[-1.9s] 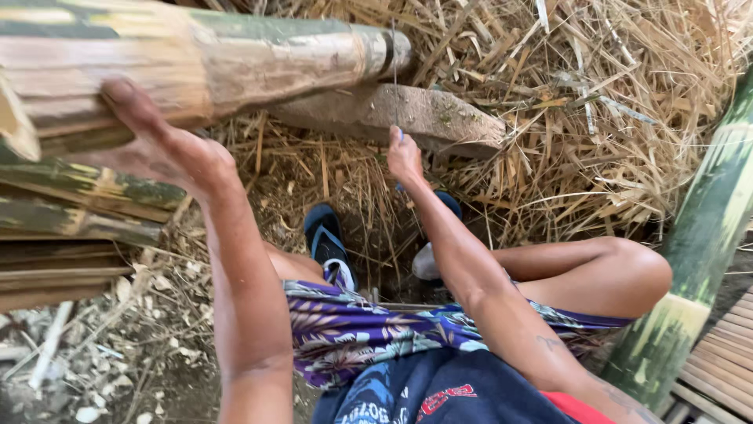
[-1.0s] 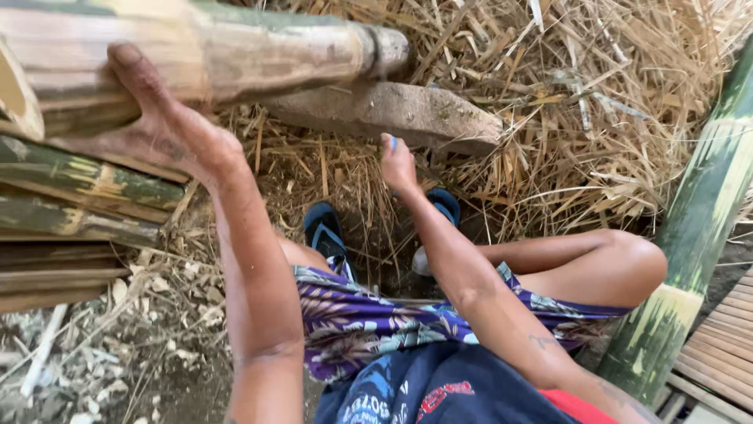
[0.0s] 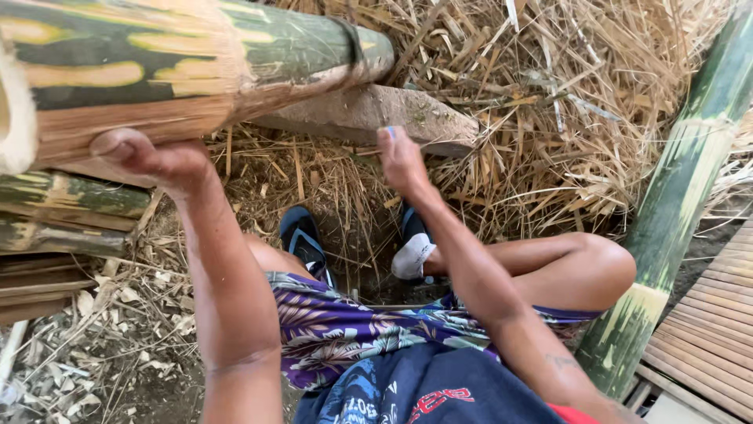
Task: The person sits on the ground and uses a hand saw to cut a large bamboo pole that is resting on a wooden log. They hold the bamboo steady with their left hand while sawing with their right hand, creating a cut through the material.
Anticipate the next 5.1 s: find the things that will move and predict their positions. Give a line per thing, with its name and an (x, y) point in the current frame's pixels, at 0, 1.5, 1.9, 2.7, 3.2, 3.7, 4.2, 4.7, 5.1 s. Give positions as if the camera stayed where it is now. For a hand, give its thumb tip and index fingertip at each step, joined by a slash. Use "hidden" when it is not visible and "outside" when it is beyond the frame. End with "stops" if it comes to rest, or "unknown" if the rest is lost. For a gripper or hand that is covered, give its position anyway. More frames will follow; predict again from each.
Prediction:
thick green bamboo section: (218, 65) (187, 63) (228, 57) (195, 62) (197, 59) (226, 70) (229, 74) (221, 63) (211, 69)
blue-handled machete: (371, 82) (380, 95) (375, 80) (346, 82) (325, 75) (401, 102) (393, 69) (374, 74) (377, 77)
left hand: (124, 125)/(111, 110) (48, 103)/outside (116, 133)/(25, 143) (67, 98)/outside (108, 118)/outside (138, 153)/(114, 112) (143, 142)/(130, 127) (112, 150)/(110, 131) (130, 165)/(129, 148)
right hand: (385, 135)/(386, 144) (386, 141)/(390, 148) (378, 121)/(375, 134) (363, 124)/(364, 137) (368, 146)/(374, 144) (407, 155)/(406, 169) (401, 114)/(399, 125) (381, 132)/(379, 143) (386, 120)/(383, 134)

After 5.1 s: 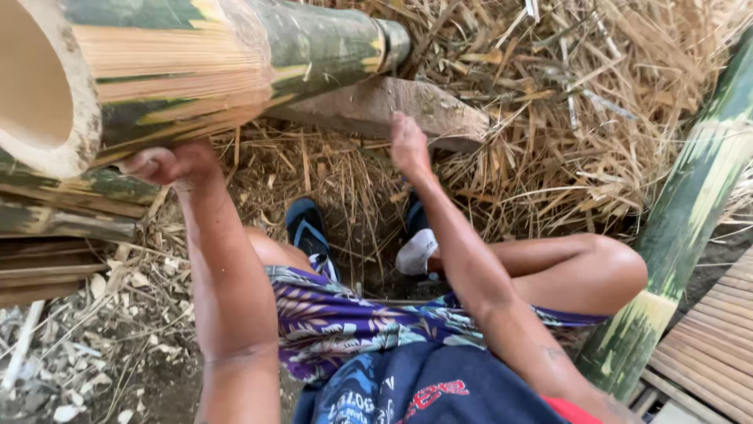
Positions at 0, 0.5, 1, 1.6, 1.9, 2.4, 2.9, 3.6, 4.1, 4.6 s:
thick green bamboo section: (229, 65) (230, 62) (207, 50) (241, 65) (253, 61) (252, 49) (235, 49) (234, 38) (198, 45) (255, 55)
blue-handled machete: (392, 77) (387, 81) (413, 102) (394, 81) (418, 81) (400, 75) (418, 76) (384, 92) (416, 108) (393, 80)
left hand: (148, 157)/(148, 140) (138, 151)/(106, 99) (104, 92)/(54, 70) (215, 136)/(132, 116) (198, 124)/(108, 116) (189, 109)/(94, 121) (171, 103)/(70, 117) (160, 98)/(69, 116) (103, 63)/(29, 92) (194, 92)/(97, 87)
right hand: (399, 120)/(395, 135) (391, 137)/(391, 140) (410, 146)/(417, 151) (406, 141)/(403, 150) (421, 119)/(419, 131) (399, 129)/(395, 132) (414, 114)/(406, 124) (383, 147)/(386, 149) (404, 159)/(417, 160) (387, 127)/(385, 135)

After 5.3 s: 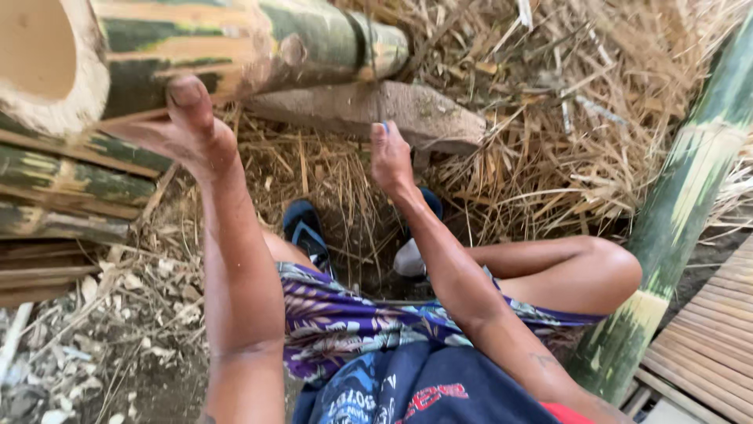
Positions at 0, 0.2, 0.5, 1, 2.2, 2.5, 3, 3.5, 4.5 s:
thick green bamboo section: (235, 49) (242, 54) (208, 50) (236, 49) (224, 48) (218, 53) (238, 37) (239, 41) (220, 39)
blue-handled machete: (374, 77) (365, 97) (400, 106) (326, 80) (369, 88) (402, 106) (329, 73) (377, 92) (380, 77)
left hand: (172, 85)/(110, 83) (179, 92)/(110, 86) (147, 46)/(43, 80) (198, 71)/(84, 69) (161, 59)/(88, 53) (191, 51)/(61, 83) (218, 68)/(103, 53) (206, 81)/(95, 64) (180, 86)/(75, 78)
right hand: (380, 130)/(382, 142) (370, 143)/(366, 154) (396, 157)/(397, 168) (368, 146)/(367, 147) (369, 142)/(371, 146) (397, 143)/(397, 153) (365, 150)/(366, 148) (386, 133)/(384, 146) (401, 110)/(401, 136)

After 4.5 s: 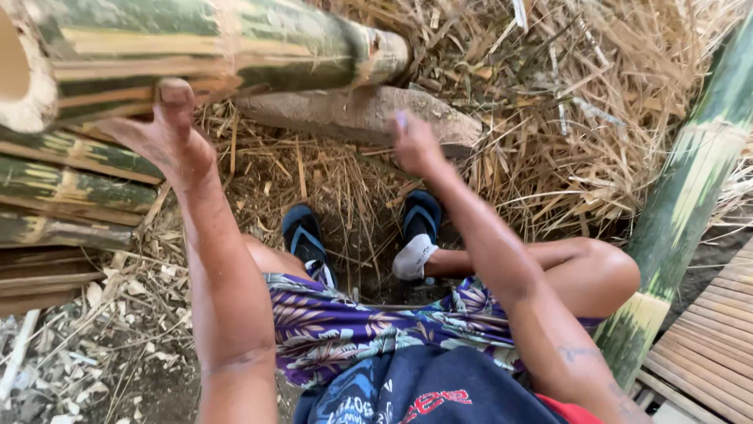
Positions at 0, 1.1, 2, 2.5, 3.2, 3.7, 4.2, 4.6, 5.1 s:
thick green bamboo section: (218, 47) (219, 104) (332, 78) (310, 76) (297, 74) stops
blue-handled machete: (376, 82) (494, 132) (444, 125) (426, 117) (428, 111) (427, 121) (424, 113) (424, 113) (423, 120)
left hand: (178, 94)/(75, 87) (175, 123)/(24, 123) (234, 32)/(124, 4) (234, 52)/(136, 39) (239, 63)/(124, 58) (246, 50)/(119, 54) (248, 50)/(123, 55) (231, 52)/(115, 63) (241, 53)/(128, 63)
right hand: (398, 115)/(399, 140) (452, 169)/(451, 177) (442, 190)/(451, 183) (427, 173)/(435, 166) (432, 165)/(443, 163) (425, 160)/(434, 156) (424, 169)/(435, 164) stops

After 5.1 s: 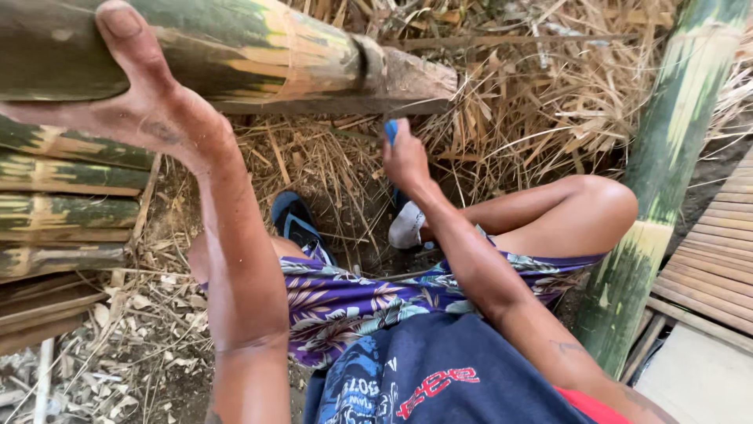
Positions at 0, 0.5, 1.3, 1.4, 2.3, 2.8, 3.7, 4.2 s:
thick green bamboo section: (212, 49) (207, 55) (215, 64) (210, 56) (200, 71) (188, 67) (182, 72) (194, 64)
blue-handled machete: (384, 80) (369, 77) (383, 82) (377, 81) (356, 86) (399, 91) (335, 86) (377, 92)
left hand: (128, 34)/outside (89, 73)/outside (129, 90)/(47, 94) (151, 86)/(122, 100) (71, 112)/(110, 87) (104, 127)/(90, 73) (88, 94)/outside (93, 99)/(12, 126)
right hand: (391, 135)/(398, 127) (385, 136)/(395, 133) (404, 139)/(415, 134) (402, 142)/(412, 136) (395, 150)/(403, 141) (408, 148)/(416, 146) (373, 145)/(380, 128) (377, 139)/(386, 131)

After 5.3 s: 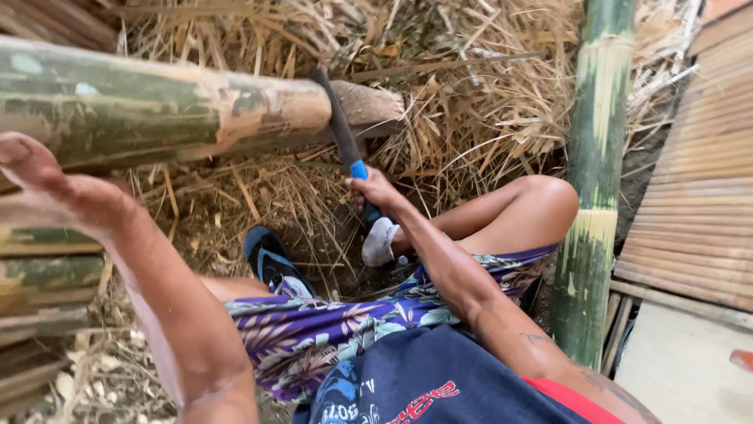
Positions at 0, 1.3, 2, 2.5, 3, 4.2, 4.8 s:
thick green bamboo section: (159, 112) (147, 105) (158, 110) (159, 111) (162, 118) (172, 99) (172, 102)
blue-handled machete: (340, 127) (339, 99) (338, 110) (335, 103) (334, 115) (352, 103) (345, 129)
left hand: (35, 160)/outside outside outside (2, 212)/outside (7, 196)/outside (3, 189)/outside outside
right hand: (347, 182)/(353, 178) (356, 150)/(365, 143) (354, 150)/(361, 140) (355, 152)/(363, 143) (353, 162)/(364, 153) (373, 145)/(376, 160) (366, 166)/(369, 168)

